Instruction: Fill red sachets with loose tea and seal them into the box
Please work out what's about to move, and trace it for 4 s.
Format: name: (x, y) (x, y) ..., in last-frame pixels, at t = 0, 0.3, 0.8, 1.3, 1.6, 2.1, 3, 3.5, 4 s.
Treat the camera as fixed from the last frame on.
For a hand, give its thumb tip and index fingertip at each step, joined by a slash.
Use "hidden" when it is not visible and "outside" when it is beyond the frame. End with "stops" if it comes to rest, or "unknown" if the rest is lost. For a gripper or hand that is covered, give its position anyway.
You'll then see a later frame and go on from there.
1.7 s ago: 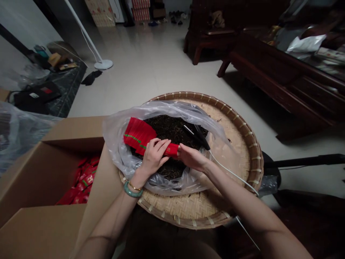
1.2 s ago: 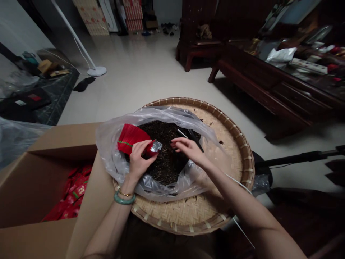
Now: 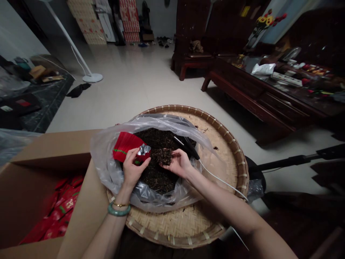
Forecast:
red tea sachet: (142, 154) (143, 154) (147, 156) (152, 157) (154, 159) (155, 162) (155, 164) (155, 163) (159, 165)
handful of loose tea leaves: (163, 156) (169, 156) (172, 156) (173, 156) (173, 149) (158, 155) hidden hidden hidden
left hand: (149, 157)/(143, 149) (149, 158)/(143, 149) (152, 159)/(147, 149) (154, 162)/(151, 150) (158, 164)/(154, 152) (160, 165)/(155, 154) (160, 167)/(157, 154) (160, 167)/(158, 153) (112, 189)/(101, 184)
right hand: (173, 152)/(167, 150) (172, 149)/(166, 149) (174, 151)/(168, 149) (175, 149)/(169, 147) (176, 142)/(171, 140) (173, 139)/(158, 140) (164, 161)/(157, 158) (157, 170)/(157, 168) (172, 169)/(167, 166)

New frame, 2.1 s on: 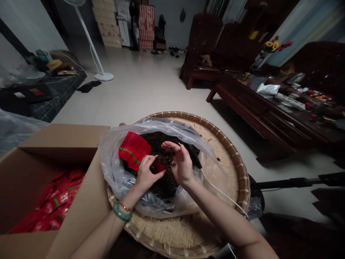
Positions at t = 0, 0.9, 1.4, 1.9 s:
left hand: (164, 169)/(161, 157) (163, 170)/(162, 157) (163, 171)/(163, 156) (114, 186)/(103, 180)
right hand: (182, 145)/(168, 143) (169, 165)/(162, 161) (162, 173)/(162, 171) (176, 174)/(171, 170)

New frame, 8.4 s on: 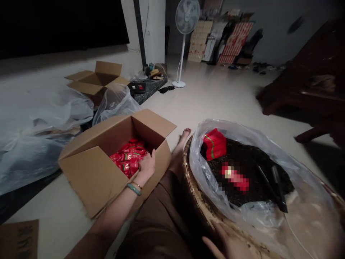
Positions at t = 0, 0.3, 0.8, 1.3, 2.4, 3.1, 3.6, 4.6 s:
red tea sachet: (236, 178) (236, 178) (236, 178) (235, 178) (236, 175) (232, 181) (240, 183) (237, 182)
cardboard box of red sachets: (119, 160) (121, 162) (182, 140) stops
left hand: (153, 167)/(154, 150) (157, 166)/(159, 151) (207, 159)/(215, 152) (228, 180)/(239, 173) (231, 175)/(230, 176) (229, 182)/(229, 184) (230, 180)/(236, 183) (230, 181)/(233, 183)

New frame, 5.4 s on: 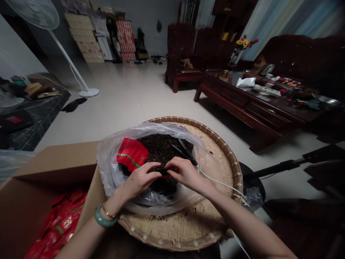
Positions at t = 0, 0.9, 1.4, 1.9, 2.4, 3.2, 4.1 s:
red tea sachet: (163, 173) (160, 177) (161, 176) (163, 168) (158, 179) (159, 178) (161, 187)
left hand: (156, 176)/(161, 176) (157, 175)/(159, 174) (157, 178)/(159, 175) (165, 180)/(164, 174) (162, 181)/(168, 176) (166, 185)/(164, 183) (173, 185)/(170, 180)
right hand: (168, 172)/(165, 172) (163, 180)/(163, 172) (163, 180)/(164, 178) (170, 167)/(168, 164) (164, 186)/(163, 182) (162, 180)/(158, 178) (156, 167)/(161, 170)

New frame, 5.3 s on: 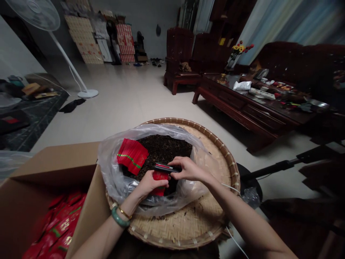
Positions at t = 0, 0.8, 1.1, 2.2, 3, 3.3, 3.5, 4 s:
red tea sachet: (160, 182) (160, 181) (160, 181) (161, 179) (176, 164) (103, 156) (106, 173) hidden
black handheld heat sealer: (169, 168) (169, 166) (170, 165) (185, 160) stops
left hand: (170, 182)/(168, 176) (171, 183)/(168, 180) (171, 182)/(168, 179) (171, 184)/(166, 181) (166, 176)/(162, 171) (143, 165)/(143, 158) (137, 163)/(138, 158) (139, 163)/(139, 159)
right hand: (173, 175)/(166, 168) (172, 171)/(167, 165) (173, 171)/(168, 166) (163, 161)/(164, 158) (177, 154)/(181, 158) (148, 142)/(144, 135) (153, 158)/(152, 154) (146, 161)/(145, 152)

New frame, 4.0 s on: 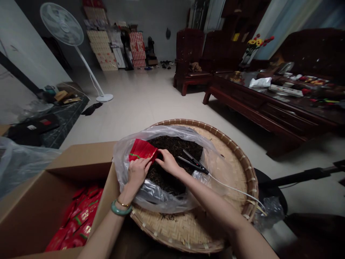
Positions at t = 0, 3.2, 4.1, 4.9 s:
red tea sachet: (153, 155) (173, 165) (176, 170) (172, 167)
left hand: (150, 162)/(150, 158) (172, 162)/(168, 160) (171, 169)/(174, 166) (169, 167)/(170, 163)
right hand: (156, 160)/(155, 151) (177, 156)/(173, 149) (176, 163)/(180, 163) (180, 164)/(176, 164)

